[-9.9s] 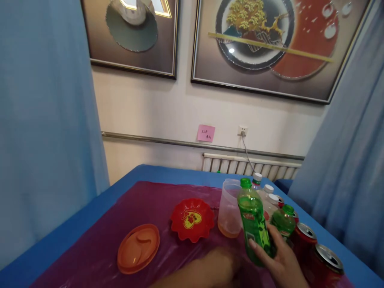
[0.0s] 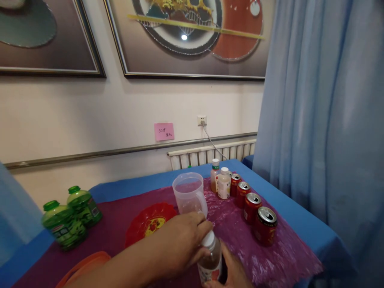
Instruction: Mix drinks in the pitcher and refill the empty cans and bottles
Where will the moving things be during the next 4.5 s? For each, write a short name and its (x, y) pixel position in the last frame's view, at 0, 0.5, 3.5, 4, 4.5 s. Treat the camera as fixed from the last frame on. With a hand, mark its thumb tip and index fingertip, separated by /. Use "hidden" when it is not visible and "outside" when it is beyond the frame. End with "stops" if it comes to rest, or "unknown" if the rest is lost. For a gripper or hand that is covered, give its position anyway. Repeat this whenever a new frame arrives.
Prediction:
clear bottle with pink fruit label: (211, 260) (209, 261) (171, 185) (181, 178) (183, 231)
left hand: (207, 251)/(211, 241) (214, 254)/(209, 241) unknown
right hand: (205, 286)/(206, 242) (210, 285)/(209, 246) (187, 182)/(177, 188) (199, 175)/(187, 173) (194, 249)/(197, 217)

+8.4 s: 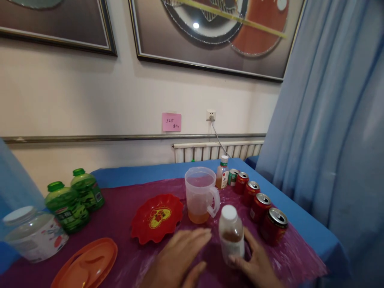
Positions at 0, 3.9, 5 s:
clear bottle with yellow and white label: (232, 238) (230, 188) (203, 254)
left hand: (201, 268)/(213, 239) (163, 254)/(164, 232) (189, 256)/(187, 238)
right hand: (230, 255)/(230, 226) (225, 206)/(230, 183) (208, 272)/(213, 238)

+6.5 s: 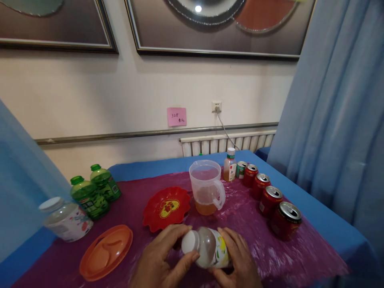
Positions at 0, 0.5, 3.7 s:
clear bottle with yellow and white label: (209, 248) (207, 259) (32, 252)
tea bottle with white cap and green neck band: (230, 165) (230, 165) (231, 233)
left hand: (197, 251)/(194, 234) (195, 271)/(205, 244) (198, 248)/(208, 221)
right hand: (215, 261)/(220, 232) (212, 271)/(214, 238) (235, 242)/(236, 214)

